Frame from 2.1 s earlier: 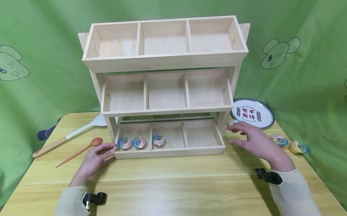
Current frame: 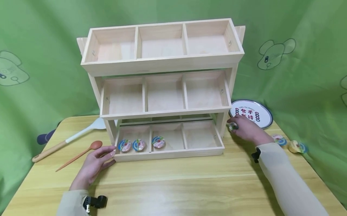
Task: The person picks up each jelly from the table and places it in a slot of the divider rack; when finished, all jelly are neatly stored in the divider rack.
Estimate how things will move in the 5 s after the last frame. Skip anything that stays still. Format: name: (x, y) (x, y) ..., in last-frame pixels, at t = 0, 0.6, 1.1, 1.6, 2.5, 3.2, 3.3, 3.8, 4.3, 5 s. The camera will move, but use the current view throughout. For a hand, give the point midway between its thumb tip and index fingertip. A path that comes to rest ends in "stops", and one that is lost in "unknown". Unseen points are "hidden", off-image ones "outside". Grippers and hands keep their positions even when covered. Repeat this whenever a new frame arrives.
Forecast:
green jelly cup: (232, 127) (236, 133) (239, 139) (235, 142) (210, 142) (189, 140) (186, 140) (176, 141) (173, 142) (172, 142)
right hand: (237, 126) (240, 132) (241, 138) (237, 141) (214, 141) (191, 140) (189, 140) (180, 141) stops

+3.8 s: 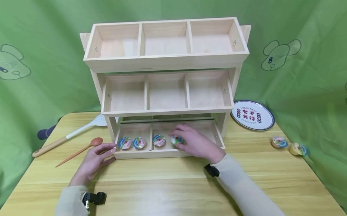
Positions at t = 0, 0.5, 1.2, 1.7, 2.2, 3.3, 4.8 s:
right hand: (181, 140) (178, 141) (178, 141) (178, 142) (189, 140) (225, 139) (279, 137)

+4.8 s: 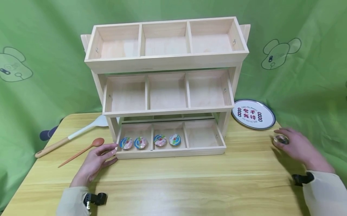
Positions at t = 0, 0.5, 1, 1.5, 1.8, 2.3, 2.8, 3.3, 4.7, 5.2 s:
pink jelly cup: (281, 140) (279, 140) (276, 141) (269, 143) (264, 144) (252, 145) (248, 145) (242, 145) (200, 132) (193, 132)
right hand: (280, 135) (279, 137) (275, 138) (267, 140) (262, 142) (251, 144) (248, 144) (241, 144) (203, 131) (197, 131)

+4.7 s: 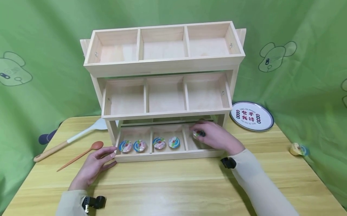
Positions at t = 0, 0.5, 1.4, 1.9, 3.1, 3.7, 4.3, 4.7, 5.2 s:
right hand: (201, 133) (196, 133) (195, 133) (201, 135) (228, 139) (248, 140) (284, 140) (294, 143) (294, 147)

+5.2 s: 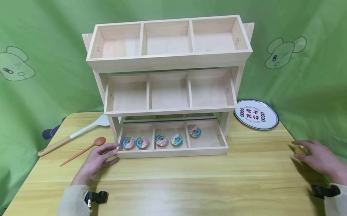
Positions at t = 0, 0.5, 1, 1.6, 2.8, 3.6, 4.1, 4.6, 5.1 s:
yellow jelly cup: (304, 149) (299, 151) (291, 152) (277, 153) (255, 152) (237, 144) (224, 139) (216, 137) (213, 138)
right hand: (300, 147) (300, 149) (291, 149) (276, 151) (254, 150) (237, 143) (226, 139) (219, 138) (216, 139)

